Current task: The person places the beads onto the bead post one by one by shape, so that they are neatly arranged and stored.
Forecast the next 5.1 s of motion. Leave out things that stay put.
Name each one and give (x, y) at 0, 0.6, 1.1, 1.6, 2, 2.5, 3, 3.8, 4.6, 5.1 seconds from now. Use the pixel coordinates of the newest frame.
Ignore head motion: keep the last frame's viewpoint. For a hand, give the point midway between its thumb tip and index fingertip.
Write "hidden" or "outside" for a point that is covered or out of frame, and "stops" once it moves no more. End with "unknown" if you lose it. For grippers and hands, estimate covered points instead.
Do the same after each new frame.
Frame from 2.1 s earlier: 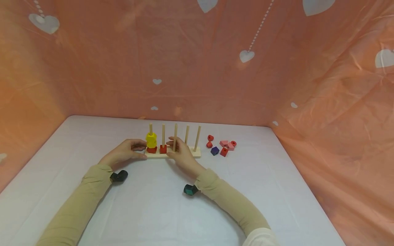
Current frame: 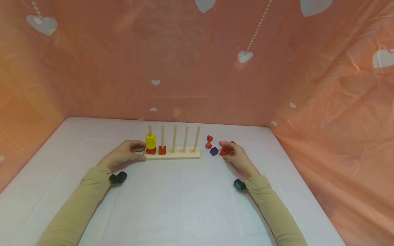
red cube bead: (223, 152) (222, 134) (204, 120) (177, 121) (165, 125) (162, 122) (162, 130) (163, 145) stops
right hand: (219, 151) (218, 134) (200, 120) (174, 121) (161, 124) (158, 122) (159, 128) (162, 142) (171, 150) (188, 153)

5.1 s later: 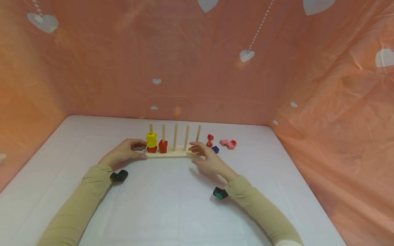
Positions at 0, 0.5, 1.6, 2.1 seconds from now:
right hand: (189, 152) (210, 147) (212, 149) (214, 147)

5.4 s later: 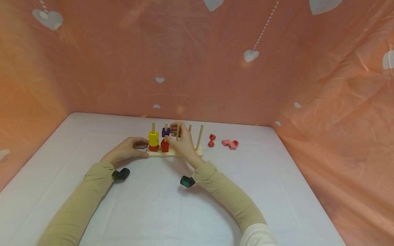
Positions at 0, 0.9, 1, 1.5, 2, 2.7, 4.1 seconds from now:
right hand: (166, 131) (168, 138) (169, 138) (180, 147) (198, 149) (210, 143) (209, 142)

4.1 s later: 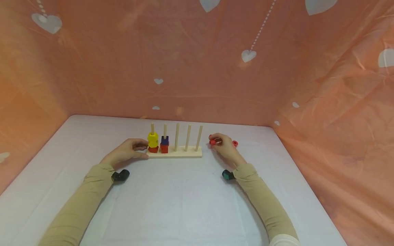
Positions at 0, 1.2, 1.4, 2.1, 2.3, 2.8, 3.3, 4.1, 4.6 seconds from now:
round red bead: (212, 143) (191, 117) (186, 118) (179, 123) (179, 123) (177, 129) (177, 137) (175, 149) (175, 150)
right hand: (208, 143) (188, 117) (182, 118) (175, 123) (174, 123) (174, 128) (174, 137) (173, 148) (180, 149)

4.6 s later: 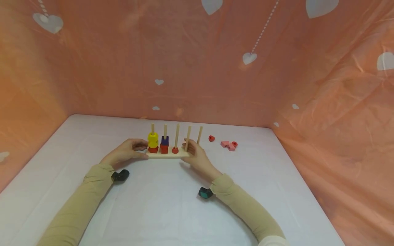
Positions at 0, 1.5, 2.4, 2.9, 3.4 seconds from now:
round red bead: (211, 138) (211, 138) (213, 135) (210, 133) (206, 118)
right hand: (180, 149) (209, 135) (207, 136) (205, 133) (200, 119)

